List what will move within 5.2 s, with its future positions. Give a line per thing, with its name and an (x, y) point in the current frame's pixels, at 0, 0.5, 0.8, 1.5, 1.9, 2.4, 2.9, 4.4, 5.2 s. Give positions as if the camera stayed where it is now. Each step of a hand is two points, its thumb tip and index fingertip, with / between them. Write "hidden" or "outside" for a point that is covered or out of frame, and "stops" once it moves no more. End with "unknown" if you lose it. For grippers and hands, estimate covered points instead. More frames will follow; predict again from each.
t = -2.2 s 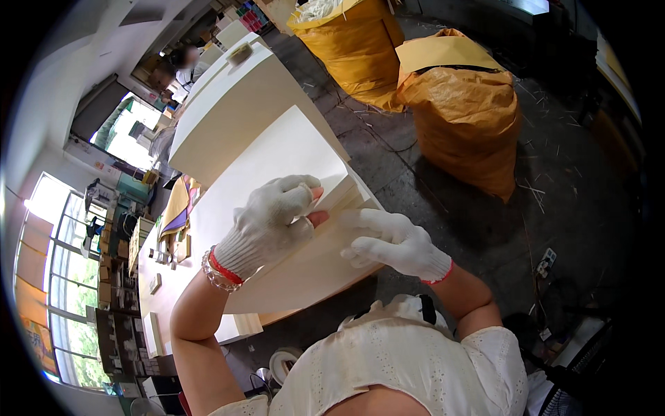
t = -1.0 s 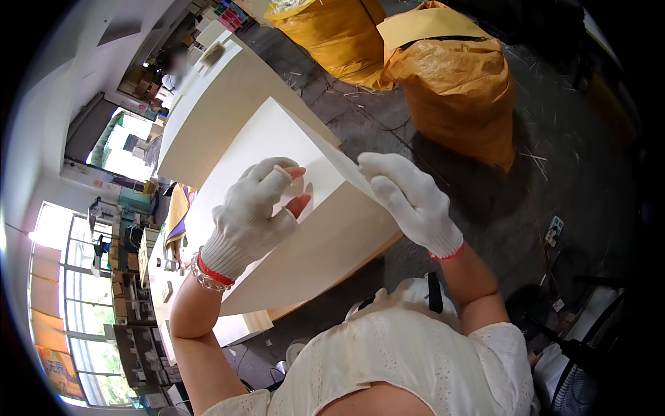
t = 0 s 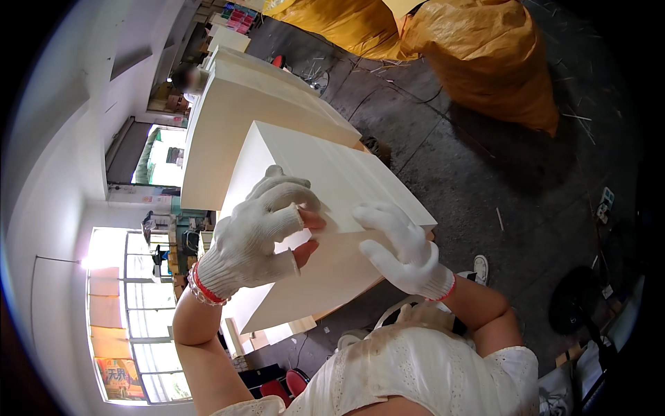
batch of white paper sheets: (241, 187) (242, 187) (241, 188) (240, 188) (240, 188) (223, 217) (195, 249) (231, 309) (279, 296)
left hand: (308, 243)/(311, 229) (306, 245)/(312, 230) (303, 246)/(308, 234) (311, 251)/(315, 224) (291, 246)/(314, 205) (289, 258)/(246, 190) (163, 253)/(155, 240) (217, 291)/(198, 289) (260, 301)/(261, 298)
right hand: (368, 248)/(360, 215) (366, 249)/(358, 214) (357, 245)/(347, 207) (360, 246)/(351, 207) (360, 246)/(352, 206) (325, 253)/(304, 232) (313, 243)/(284, 225) (277, 315)/(273, 302) (295, 313)/(305, 286)

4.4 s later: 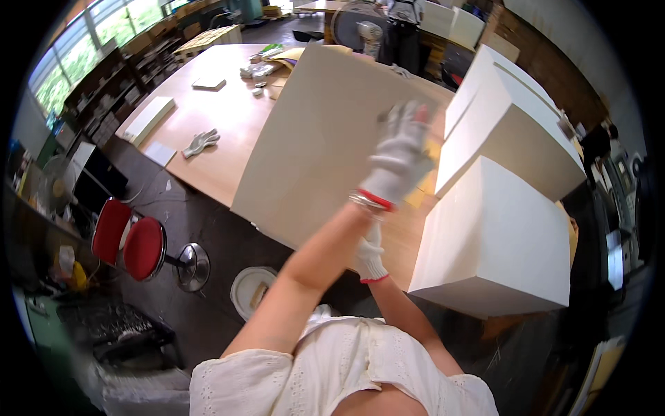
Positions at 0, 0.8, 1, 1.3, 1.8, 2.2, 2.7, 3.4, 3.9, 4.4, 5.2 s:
batch of white paper sheets: (322, 146) (332, 188) (326, 191) (319, 192) (318, 195) (319, 194) (468, 302) stops
batch of white paper sheets: (525, 234) (525, 234) (525, 234) (525, 234) (525, 234) (525, 234) (525, 234) (525, 234) (536, 226) stops
left hand: (424, 153)/(418, 113) (296, 163)/(295, 160) (274, 202)/(274, 192) (259, 223)/(266, 211) (258, 222)/(265, 212) (257, 221)/(264, 213) (251, 215)/(255, 206) (545, 299)/(553, 294) (544, 298)/(557, 292) (542, 294)/(555, 288) (549, 293)/(561, 288)
right hand: (352, 227)/(360, 210) (346, 239)/(373, 229) (337, 269)/(358, 238) (343, 266)/(353, 236) (339, 267)/(348, 239) (338, 267)/(346, 240) (342, 279)/(348, 257) (493, 323)/(496, 313) (531, 331)/(528, 323) (534, 330)/(530, 321) (546, 330)/(545, 321)

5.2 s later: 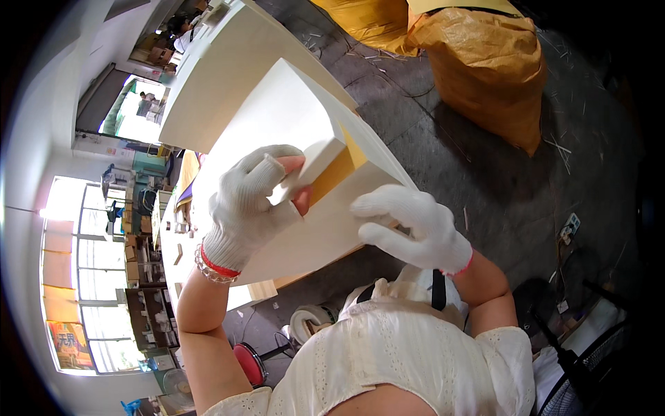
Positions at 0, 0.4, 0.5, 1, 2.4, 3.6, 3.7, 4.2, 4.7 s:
batch of white paper sheets: (265, 130) (232, 163) (229, 165) (114, 253) (220, 264) (213, 278) (212, 279) (210, 279) (233, 302)
left hand: (300, 189)/(297, 164) (299, 191)/(282, 148) (296, 190)/(280, 144) (90, 271)/(85, 269) (211, 264)/(211, 265) (233, 307)/(229, 299) (232, 307)/(229, 299) (231, 305)/(230, 301) (197, 292)/(190, 285)
right hand: (365, 229)/(363, 209) (341, 200)/(320, 174) (338, 189)/(310, 163) (245, 258)/(223, 246) (243, 275)/(255, 257) (262, 297)/(246, 282) (261, 297)/(246, 283) (261, 300)/(248, 287) (281, 304)/(281, 287)

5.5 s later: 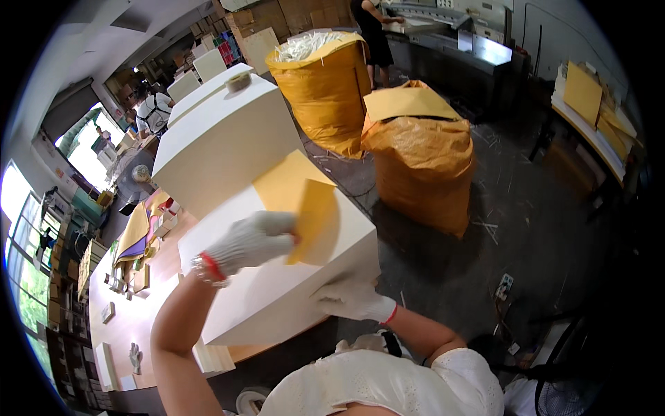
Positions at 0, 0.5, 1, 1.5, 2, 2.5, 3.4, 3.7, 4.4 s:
batch of white paper sheets: (260, 265) (260, 265) (260, 265) (271, 215) (274, 214) (274, 214) (260, 226) (249, 234) (112, 282)
yellow paper strip: (299, 203) (189, 250) hidden hidden hidden hidden hidden hidden (213, 205)
left hand: (286, 244)/(284, 241) (167, 252)/(171, 257) (160, 223)/(163, 224) (320, 267)/(313, 251) (318, 262)/(312, 247) (317, 264)/(315, 247) (316, 267)/(314, 246) (315, 252)/(313, 220) (75, 311)/(69, 304)
right hand: (321, 306)/(317, 298) (333, 306)/(336, 301) (327, 300)/(328, 293) (350, 288)/(343, 280) (348, 285)/(339, 264) (359, 282)/(349, 267) (340, 284)/(328, 263) (339, 267)/(322, 230) (229, 346)/(212, 332)

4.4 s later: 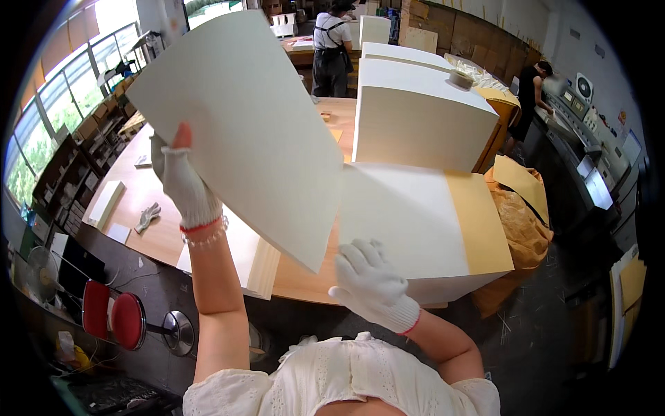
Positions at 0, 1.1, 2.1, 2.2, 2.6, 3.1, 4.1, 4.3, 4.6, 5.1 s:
batch of white paper sheets: (249, 135) (234, 228) (217, 227) (217, 227) (215, 232) (210, 232) (239, 215) stops
yellow paper strip: (478, 220) (478, 220) (478, 220) (478, 220) (478, 220) (478, 220) (478, 220) (478, 220) (484, 220) (451, 201)
left hand: (182, 125)/(175, 111) (226, 202)/(218, 189) (192, 276)/(189, 260) (193, 276)/(189, 261) (192, 273)/(190, 264) (190, 273)/(188, 263) (170, 240)/(169, 232) (253, 217)/(258, 206) (476, 274)/(470, 251) (429, 201)/(429, 202)
right hand: (341, 286)/(344, 264) (256, 264)/(268, 254) (254, 295)/(254, 263) (255, 295)/(254, 264) (258, 294)/(256, 265) (257, 294)/(254, 267) (276, 284)/(284, 278) (330, 310)/(325, 307) (416, 302)/(411, 292) (430, 297)/(425, 292)

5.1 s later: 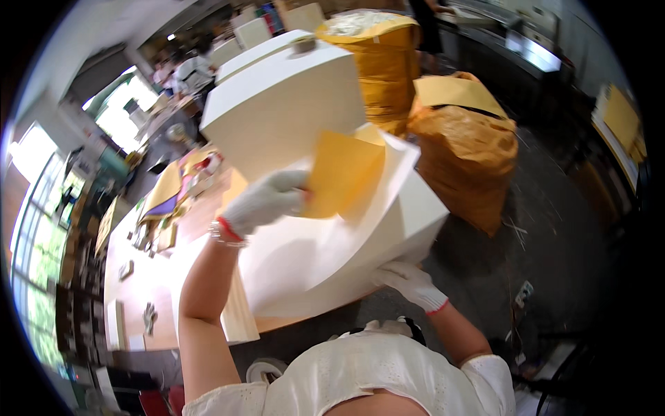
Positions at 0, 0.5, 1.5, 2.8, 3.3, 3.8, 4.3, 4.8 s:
batch of white paper sheets: (312, 255) (312, 255) (356, 191) (386, 171) (344, 194) (152, 219) (140, 257) (95, 270)
yellow paper strip: (343, 175) (220, 184) hidden hidden hidden (237, 174) (237, 174) hidden
left hand: (302, 198)/(310, 195) (211, 216)/(207, 219) (343, 231)/(351, 214) (397, 226)/(395, 210) (399, 222)/(404, 197) (127, 211)/(115, 208) (95, 266)/(89, 255) (107, 297)/(92, 301)
right hand: (381, 276)/(379, 270) (390, 279)/(385, 281) (460, 237)/(465, 216) (421, 247)/(415, 249) (425, 237)/(412, 215) (390, 250)/(379, 225) (278, 323)/(260, 305) (199, 325)/(186, 285)

